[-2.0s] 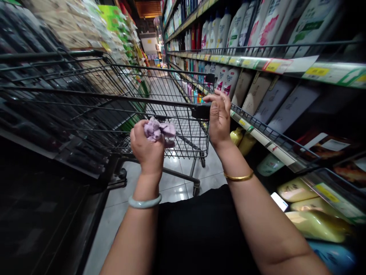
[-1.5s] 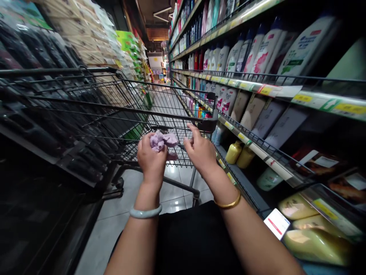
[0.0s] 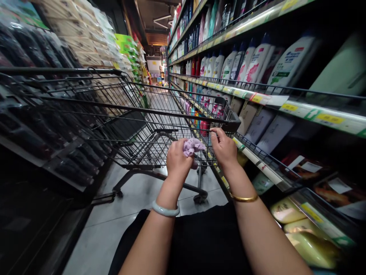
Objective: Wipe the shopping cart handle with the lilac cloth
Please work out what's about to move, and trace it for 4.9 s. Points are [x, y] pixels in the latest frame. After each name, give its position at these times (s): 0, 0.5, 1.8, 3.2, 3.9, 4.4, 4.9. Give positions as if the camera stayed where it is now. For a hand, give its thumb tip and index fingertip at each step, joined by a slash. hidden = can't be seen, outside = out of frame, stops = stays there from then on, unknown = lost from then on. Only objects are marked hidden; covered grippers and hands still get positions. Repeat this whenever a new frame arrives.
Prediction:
lilac cloth: [193, 147] [186, 147] [210, 119] [182, 133] [171, 132] [170, 132] [185, 133]
black wire shopping cart: [149, 131] [150, 131] [148, 132] [144, 140] [130, 151] stops
left hand: [187, 152]/[187, 141] [185, 149]/[180, 140] [155, 141]/[148, 134] [157, 155]/[150, 148] [158, 168]/[140, 155] unknown
right hand: [212, 133]/[210, 131] [212, 137]/[214, 131] [192, 127]/[198, 112] [172, 143]/[171, 130] [160, 144]/[152, 134] [164, 143]/[153, 141] [179, 143]/[172, 139]

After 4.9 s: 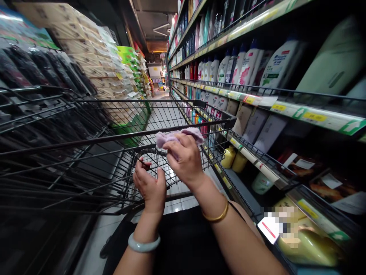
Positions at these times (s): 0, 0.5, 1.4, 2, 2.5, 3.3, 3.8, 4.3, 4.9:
lilac cloth: [178, 137] [173, 148] [197, 148] [182, 155] [171, 163] [179, 160] [188, 159] [191, 165] [191, 135]
black wire shopping cart: [130, 155] [135, 151] [138, 149] [140, 148] [138, 149] [131, 153] [132, 152] stops
left hand: [158, 168]/[142, 158] [158, 165]/[143, 154] [157, 164]/[142, 154] stops
right hand: [173, 146]/[167, 143] [171, 157]/[166, 156] [190, 153]/[186, 151] [176, 168]/[172, 165] [169, 177]/[165, 174] [179, 171]/[176, 171] [190, 167]/[185, 167] [197, 161]/[192, 160] [190, 143]/[186, 135]

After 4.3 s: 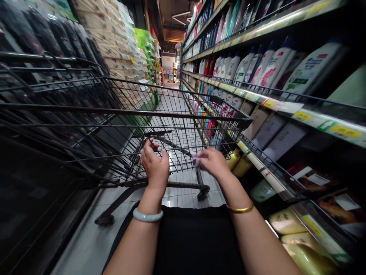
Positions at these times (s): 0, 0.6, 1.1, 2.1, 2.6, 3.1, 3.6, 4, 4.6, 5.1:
lilac cloth: [197, 160] [206, 129] [194, 132] [187, 128] [169, 131] [176, 130] [184, 125] [182, 124] [181, 119] [161, 132]
black wire shopping cart: [142, 136] [142, 135] [139, 137] [138, 141] [139, 145] [138, 143] [138, 141] [138, 142] [145, 141] [143, 142]
left hand: [162, 151]/[153, 139] [163, 152]/[154, 140] [165, 155]/[154, 140] [172, 159]/[163, 143] [184, 159]/[177, 145] unknown
right hand: [204, 157]/[199, 156] [204, 138]/[201, 128] [188, 136]/[183, 129] [183, 135]/[176, 127] [172, 140]/[163, 131] [179, 135]/[171, 127] [183, 129]/[176, 122] [176, 130]/[170, 120] [142, 142]/[140, 123] [147, 150]/[141, 139]

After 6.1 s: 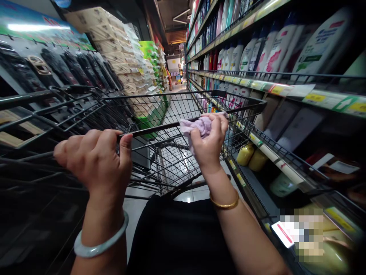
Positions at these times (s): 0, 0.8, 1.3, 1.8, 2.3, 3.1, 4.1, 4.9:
lilac cloth: [196, 128] [170, 134] [201, 129] [194, 129] [199, 126] [193, 132] [184, 132] [192, 134]
black wire shopping cart: [149, 147] [148, 144] [151, 145] [151, 142] [153, 138] [162, 133] [160, 131] [161, 134]
left hand: [129, 140]/[127, 139] [125, 143]/[126, 139] [129, 140]/[125, 138] [126, 136]/[120, 136] [130, 131]/[124, 134] [151, 124]/[148, 122] [167, 115]/[160, 117] [188, 116]/[183, 111]
right hand: [196, 130]/[201, 118] [165, 145]/[160, 137] [193, 126]/[198, 123] [187, 131]/[188, 125] [197, 125]/[199, 119] [193, 130]/[192, 126] [185, 135]/[184, 130] [190, 135]/[190, 131]

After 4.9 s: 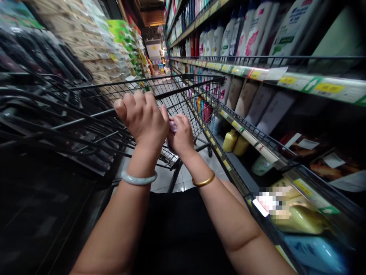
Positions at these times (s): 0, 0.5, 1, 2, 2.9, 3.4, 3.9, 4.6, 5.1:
lilac cloth: [173, 126] [176, 128] [174, 140] [181, 152] hidden hidden [183, 129] [138, 124] [140, 125]
black wire shopping cart: [134, 128] [139, 128] [138, 127] [138, 128] [135, 129] [135, 128] [134, 123] [131, 113] [120, 129]
left hand: [164, 106]/[159, 100] [169, 107]/[165, 98] [170, 106]/[164, 98] [166, 108]/[160, 94] [163, 109]/[155, 95] [164, 109]/[155, 96] [166, 111]/[154, 93] [99, 126]/[112, 121] unknown
right hand: [170, 128]/[170, 123] [170, 128]/[171, 124] [171, 135]/[171, 131] [181, 151]/[179, 148] unknown

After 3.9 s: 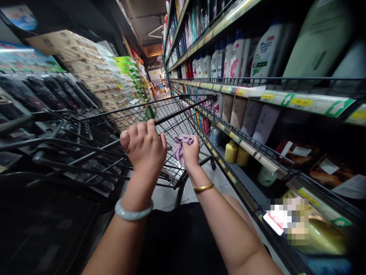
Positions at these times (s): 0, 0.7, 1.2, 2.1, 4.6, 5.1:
lilac cloth: [181, 146] [140, 148] [142, 148] [108, 149] [168, 252] hidden
black wire shopping cart: [137, 147] [134, 140] [125, 155] [97, 203] hidden hidden
left hand: [164, 134]/[154, 120] [109, 154]/[119, 148] unknown
right hand: [180, 139]/[182, 136] [150, 142]/[144, 139] [141, 140]/[133, 135] [82, 129]/[70, 130] [165, 232]/[159, 241] unknown

